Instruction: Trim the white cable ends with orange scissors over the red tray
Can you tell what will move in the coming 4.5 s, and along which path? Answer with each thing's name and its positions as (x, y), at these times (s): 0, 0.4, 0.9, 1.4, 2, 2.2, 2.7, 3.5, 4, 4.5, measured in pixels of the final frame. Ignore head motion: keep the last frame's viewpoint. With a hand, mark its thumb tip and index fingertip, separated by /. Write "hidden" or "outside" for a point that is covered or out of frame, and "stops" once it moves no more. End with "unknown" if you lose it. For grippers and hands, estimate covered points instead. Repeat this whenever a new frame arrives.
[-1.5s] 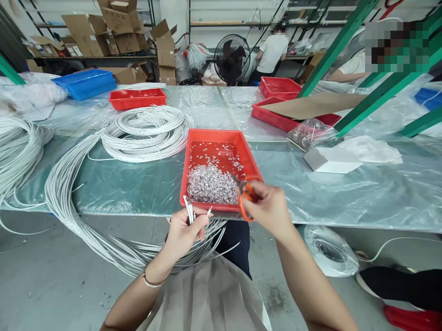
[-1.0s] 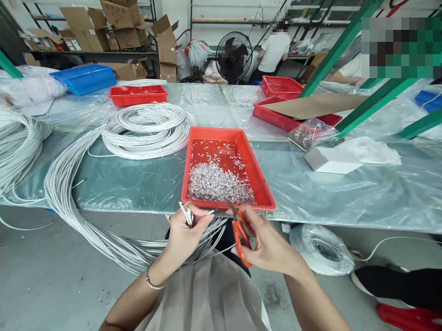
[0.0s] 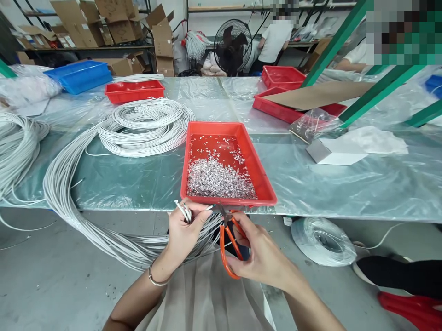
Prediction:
orange-handled scissors: (230, 235) (226, 238) (228, 237) (250, 225) (230, 217) (229, 216) (195, 231) (239, 242) (242, 238) (245, 229)
long bundle of white cables: (73, 217) (73, 217) (76, 215) (79, 213) (77, 214) (75, 217) (66, 225) (64, 231) (68, 224) (71, 220)
left hand: (208, 211)/(208, 211) (209, 210)/(214, 212) (213, 212)/(215, 214) (213, 211)/(212, 215) (215, 219)/(221, 226) (198, 211)/(205, 214) (168, 198)/(179, 207) (208, 224)/(210, 219) (215, 225)/(212, 229) (220, 224)/(221, 239)
right hand: (229, 252)/(226, 224) (226, 250)/(225, 226) (229, 248)/(228, 226) (235, 228)/(242, 208) (217, 218)/(222, 205) (224, 218)/(226, 209) (179, 234)/(189, 226) (232, 255)/(226, 236) (238, 242)/(237, 241) (224, 230)/(226, 228)

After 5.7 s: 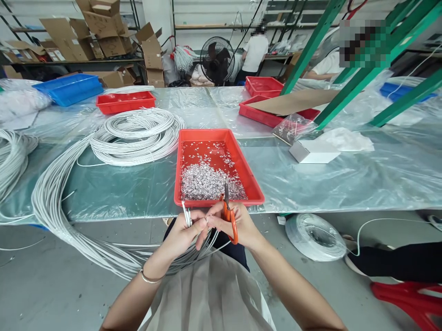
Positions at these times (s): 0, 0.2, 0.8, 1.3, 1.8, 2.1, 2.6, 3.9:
orange-handled scissors: (229, 216) (231, 220) (229, 205) (235, 170) (244, 232) (246, 236) (242, 234) (228, 205)
left hand: (209, 220)/(208, 231) (210, 223)/(208, 237) (207, 217)/(209, 226) (204, 228)/(207, 228) (202, 223)/(210, 219) (204, 224)/(213, 220) (209, 225)/(207, 223) (207, 209)/(205, 214)
right hand: (206, 225)/(208, 224) (207, 231)/(209, 232) (211, 207)/(213, 216) (231, 174)/(233, 169) (243, 242)/(232, 226) (241, 243)/(234, 233) (238, 237)/(227, 228) (207, 201)/(213, 206)

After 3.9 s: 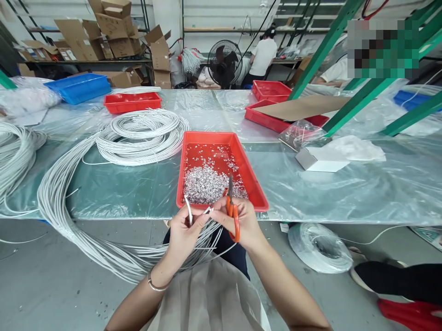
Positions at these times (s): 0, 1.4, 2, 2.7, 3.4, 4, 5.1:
orange-handled scissors: (231, 211) (229, 241) (228, 223) (230, 236) (227, 216) (226, 214) (236, 196)
long bundle of white cables: (69, 228) (64, 237) (67, 231) (70, 224) (67, 224) (65, 226) (64, 232)
left hand: (209, 214)/(207, 218) (201, 230)/(200, 237) (210, 234)/(210, 248) (211, 232)/(209, 244) (205, 221)/(204, 227) (204, 221)/(205, 227) (196, 224)/(198, 218)
right hand: (210, 207)/(215, 211) (227, 246)/(218, 238) (211, 224)/(215, 238) (207, 233)/(216, 236) (204, 216)/(211, 222) (205, 211)/(211, 222) (228, 201)/(229, 195)

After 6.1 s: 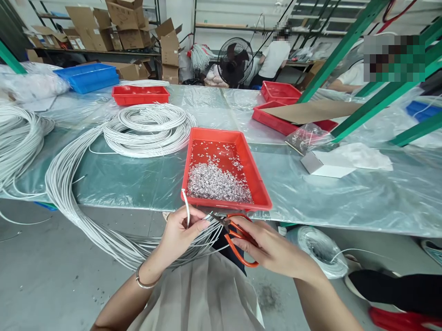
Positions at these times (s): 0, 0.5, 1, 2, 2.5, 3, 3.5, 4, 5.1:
orange-handled scissors: (237, 236) (243, 234) (229, 240) (246, 207) (234, 201) (232, 198) (239, 162) (244, 177) (239, 228)
long bundle of white cables: (75, 216) (75, 217) (81, 210) (85, 203) (87, 203) (86, 203) (84, 202) (78, 208) (79, 211)
left hand: (208, 221)/(205, 221) (207, 219)/(205, 225) (209, 217)/(210, 219) (207, 212)/(206, 213) (215, 216)/(211, 219) (213, 211)/(210, 215) (210, 210)/(212, 218) (212, 211)/(220, 213) (213, 214)/(211, 215)
right hand: (234, 238)/(227, 230) (236, 243)/(227, 224) (230, 252)/(226, 233) (234, 215)/(237, 199) (216, 210)/(223, 192) (215, 207)/(222, 188) (236, 172)/(237, 155) (241, 178)/(243, 183) (237, 236)/(228, 222)

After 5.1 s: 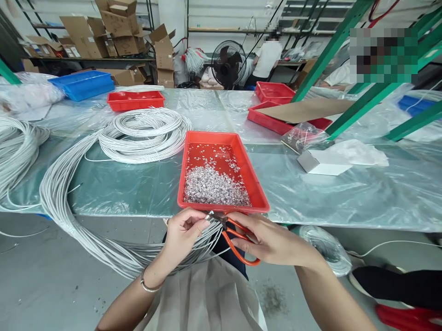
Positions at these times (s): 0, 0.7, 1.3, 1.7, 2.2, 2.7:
orange-handled scissors: (236, 234) (242, 235) (238, 223) (234, 214) (232, 216) (229, 207)
long bundle of white cables: (70, 225) (71, 226) (70, 223) (75, 218) (75, 217) (70, 220)
left hand: (209, 221)/(207, 222) (207, 226)/(203, 240) (217, 226)/(218, 236) (212, 221)/(214, 222) (214, 221)/(211, 231) (208, 215)/(209, 220)
right hand: (234, 243)/(225, 228) (232, 239)/(226, 234) (218, 233)/(225, 232) (215, 219)/(219, 222) (213, 215)/(214, 221) (212, 209)/(211, 217)

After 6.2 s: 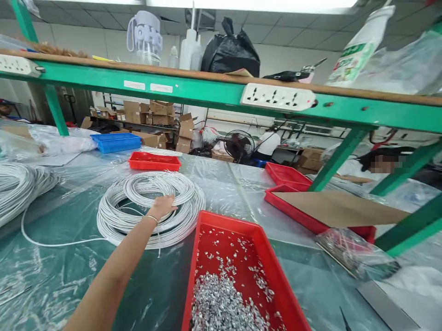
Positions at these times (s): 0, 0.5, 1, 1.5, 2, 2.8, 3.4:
orange-handled scissors: (345, 320) (345, 320) outside outside outside hidden hidden
coil of white cables: (160, 188) (124, 243) (118, 265) (93, 277) (83, 296) (79, 330) outside
left hand: (178, 207)/(175, 201) (74, 272)/(73, 267) outside/(93, 299) (11, 280)/outside outside/(100, 330) outside outside

